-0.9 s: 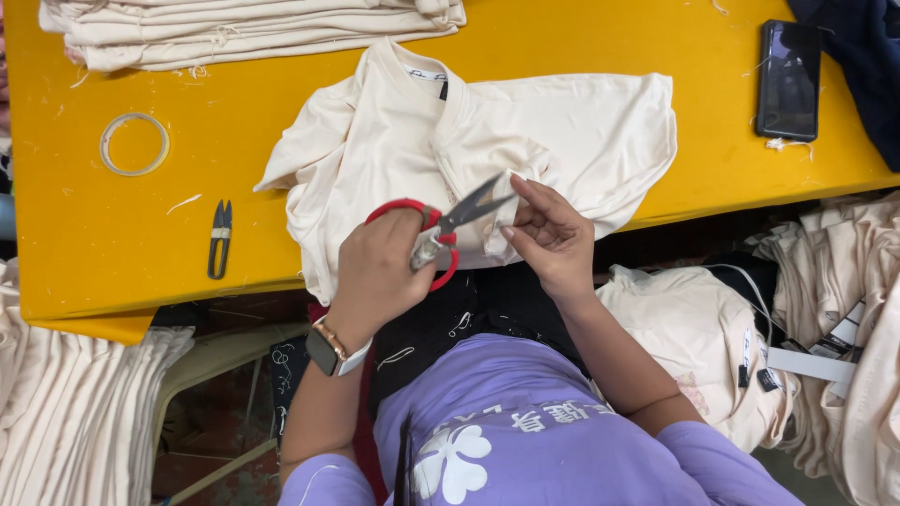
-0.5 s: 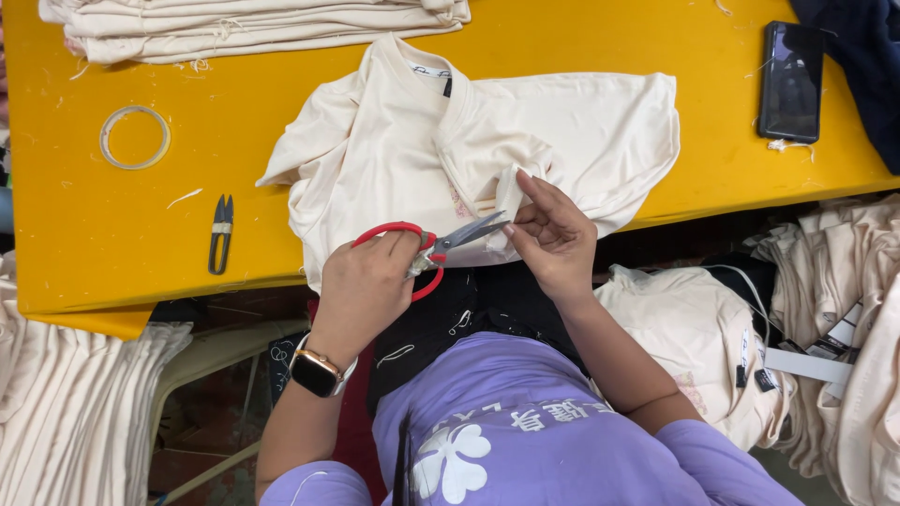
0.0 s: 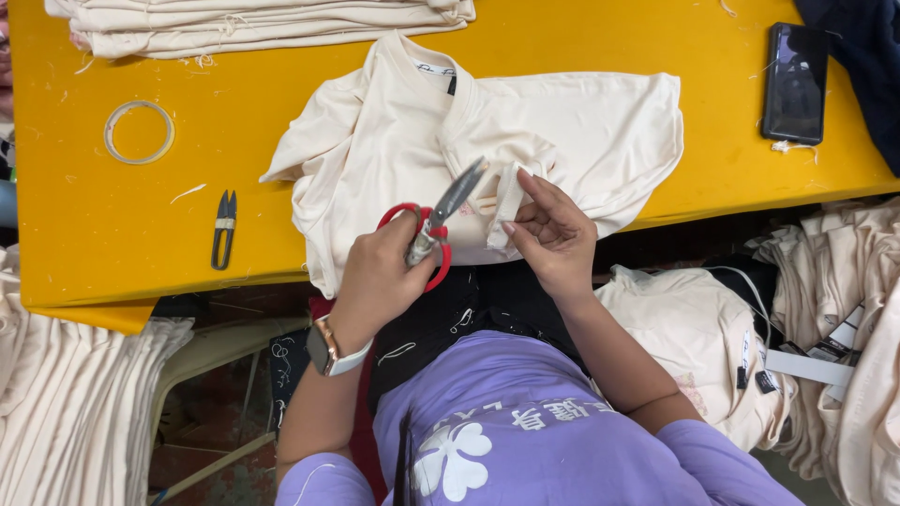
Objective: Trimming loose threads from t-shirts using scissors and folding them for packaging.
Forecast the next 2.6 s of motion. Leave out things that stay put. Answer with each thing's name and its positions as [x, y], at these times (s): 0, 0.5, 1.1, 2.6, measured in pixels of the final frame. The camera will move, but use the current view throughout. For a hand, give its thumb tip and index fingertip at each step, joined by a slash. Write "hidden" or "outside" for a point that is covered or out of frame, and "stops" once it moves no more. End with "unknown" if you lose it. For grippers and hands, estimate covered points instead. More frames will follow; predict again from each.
red-handled scissors: [433, 225] [453, 203] [481, 210] [442, 222]
left hand: [436, 260]/[427, 242] [496, 223]/[479, 208] [488, 226]/[476, 218] [429, 244]/[432, 219]

